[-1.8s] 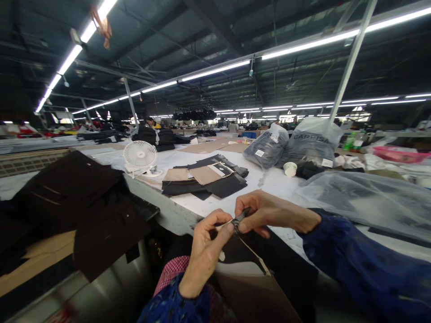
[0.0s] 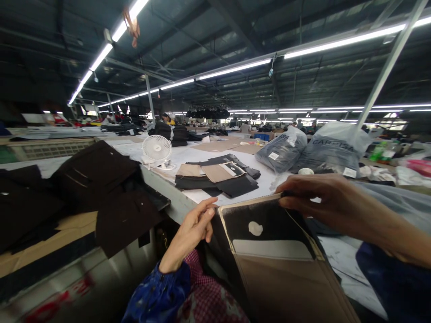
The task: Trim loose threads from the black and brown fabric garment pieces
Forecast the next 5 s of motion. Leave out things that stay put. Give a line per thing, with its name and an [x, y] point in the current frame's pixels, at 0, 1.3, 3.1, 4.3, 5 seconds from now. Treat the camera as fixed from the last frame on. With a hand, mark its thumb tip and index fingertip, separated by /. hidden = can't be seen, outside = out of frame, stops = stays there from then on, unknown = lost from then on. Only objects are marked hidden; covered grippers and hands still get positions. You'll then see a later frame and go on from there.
black and brown garment panel with pocket: [276, 260] [274, 265] [220, 246] [234, 257] [263, 261]
short curved black fabric strip: hidden hidden [329, 210] [279, 227] [287, 235]
left hand: [215, 207]/[218, 201] [232, 222]/[229, 227] [191, 226]/[185, 226] [147, 226]/[159, 216] [246, 228]/[249, 228]
right hand: [278, 202]/[279, 202] [233, 217]/[227, 212] [318, 199]/[323, 204] [263, 210]/[265, 212] [265, 217]/[270, 217]

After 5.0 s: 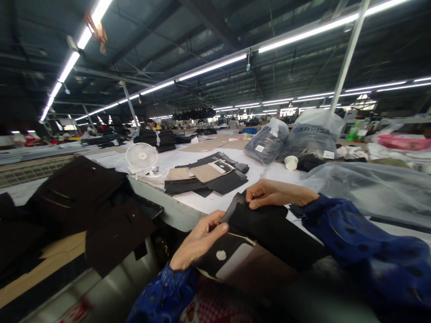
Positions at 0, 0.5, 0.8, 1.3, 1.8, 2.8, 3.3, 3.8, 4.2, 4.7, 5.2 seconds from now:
black and brown garment panel with pocket: [249, 251] [242, 233] [256, 251] [241, 265] [238, 273] [243, 274] [241, 276] [246, 271] [258, 280] [260, 257] [252, 235]
short curved black fabric strip: [269, 223] [263, 226] [258, 229] [249, 237] [246, 249] [248, 254] [249, 255] [251, 245] [265, 236] [282, 224] [260, 226]
left hand: [230, 222]/[236, 222] [207, 209]/[212, 210] [217, 213]/[225, 217] [209, 217]/[215, 223] [207, 218]/[211, 231] [223, 231]/[230, 217] [222, 230]/[229, 212] [221, 225]/[229, 218] [237, 234]/[233, 232] [222, 242]/[213, 245] [221, 212]/[218, 215]

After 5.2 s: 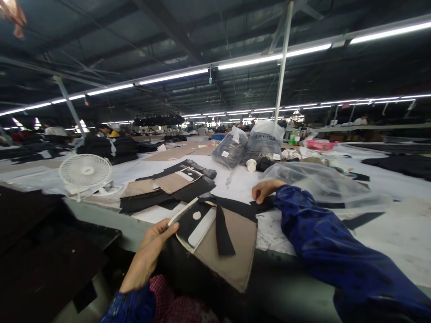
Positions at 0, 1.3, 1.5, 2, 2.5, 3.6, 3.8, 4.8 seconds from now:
long black fabric strip: hidden hidden hidden [261, 194] [258, 192] [246, 188] [241, 195] [261, 214]
left hand: [184, 224]/[182, 227] [177, 227]/[178, 232] [180, 229]/[181, 237] [181, 230]/[184, 236] [181, 232]/[183, 235] [178, 231]/[181, 238] stops
right hand: [258, 206]/[255, 201] [253, 194]/[257, 196] [255, 194]/[257, 194] [253, 189]/[255, 190] [253, 184]/[254, 187] [235, 178]/[244, 185] [233, 190]/[245, 191] unknown

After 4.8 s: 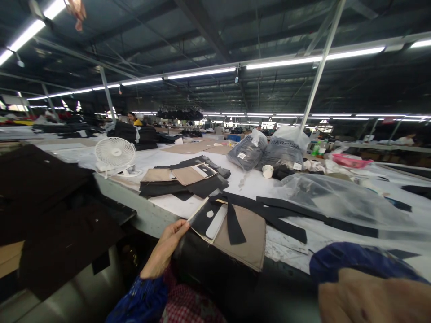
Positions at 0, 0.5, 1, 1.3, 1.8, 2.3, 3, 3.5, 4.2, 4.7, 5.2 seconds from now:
black and brown garment panel with pocket: [225, 238] [225, 233] [224, 233] [225, 236] [224, 236] [224, 236] [223, 239] [204, 260] [195, 266] [194, 257] [196, 255]
long black fabric strip: [279, 223] [279, 223] [279, 223] [279, 223] [268, 207] [261, 188] [277, 165] [201, 243] [187, 255] stops
left hand: [192, 221]/[193, 228] [193, 222]/[194, 228] [193, 222]/[194, 228] [193, 223]/[193, 228] [191, 223]/[192, 229] [191, 223]/[194, 226] [194, 225]/[190, 229] [185, 223]/[182, 226] [175, 220]/[181, 228] [167, 217]/[181, 230] [169, 217]/[181, 230]

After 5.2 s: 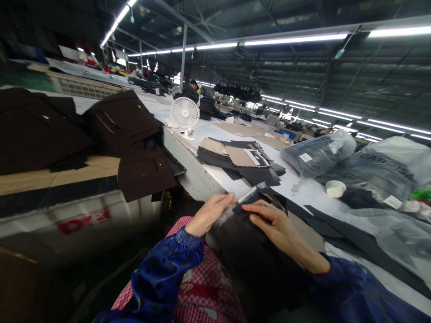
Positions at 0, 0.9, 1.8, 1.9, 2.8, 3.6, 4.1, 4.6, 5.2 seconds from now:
black and brown garment panel with pocket: [256, 242] [257, 242] [263, 243] [262, 244] [270, 238] [265, 179] [259, 194] [268, 194] [269, 190]
short curved black fabric strip: hidden hidden hidden hidden [286, 236] [259, 156] [244, 185] [263, 186] [269, 179]
long black fabric strip: [259, 242] [262, 242] [267, 251] [267, 253] [267, 257] [239, 164] [229, 179] [239, 180] [248, 174]
left hand: [238, 192]/[240, 209] [239, 194]/[240, 210] [240, 209]/[237, 209] [239, 203]/[236, 210] [242, 204]/[238, 212] [259, 181]/[262, 183] [291, 224]/[281, 234] [319, 252]/[314, 249] [295, 234]/[294, 232]
right hand: [251, 215]/[240, 210] [251, 215]/[240, 211] [247, 221]/[236, 208] [244, 226]/[235, 211] [281, 203]/[272, 199] [318, 183]/[292, 187] [292, 202]/[291, 194] [312, 196]/[301, 199] [318, 235]/[314, 232]

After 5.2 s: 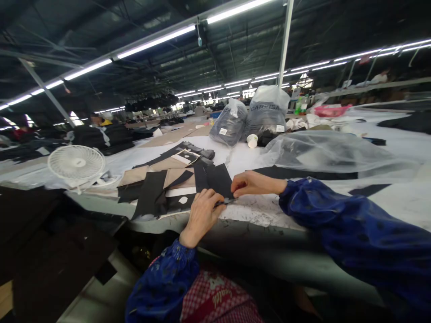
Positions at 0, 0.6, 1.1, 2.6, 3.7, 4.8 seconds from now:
short curved black fabric strip: [179, 180] [183, 180] [184, 179] [184, 179] [188, 183] [184, 184]
long black fabric strip: [151, 193] [155, 193] [157, 193] [156, 194] [161, 197] [157, 199]
left hand: [224, 206]/[223, 204] [224, 198]/[224, 201] [224, 196]/[223, 200] [226, 197]/[224, 202] [230, 205]/[229, 204] [225, 200]/[226, 205]

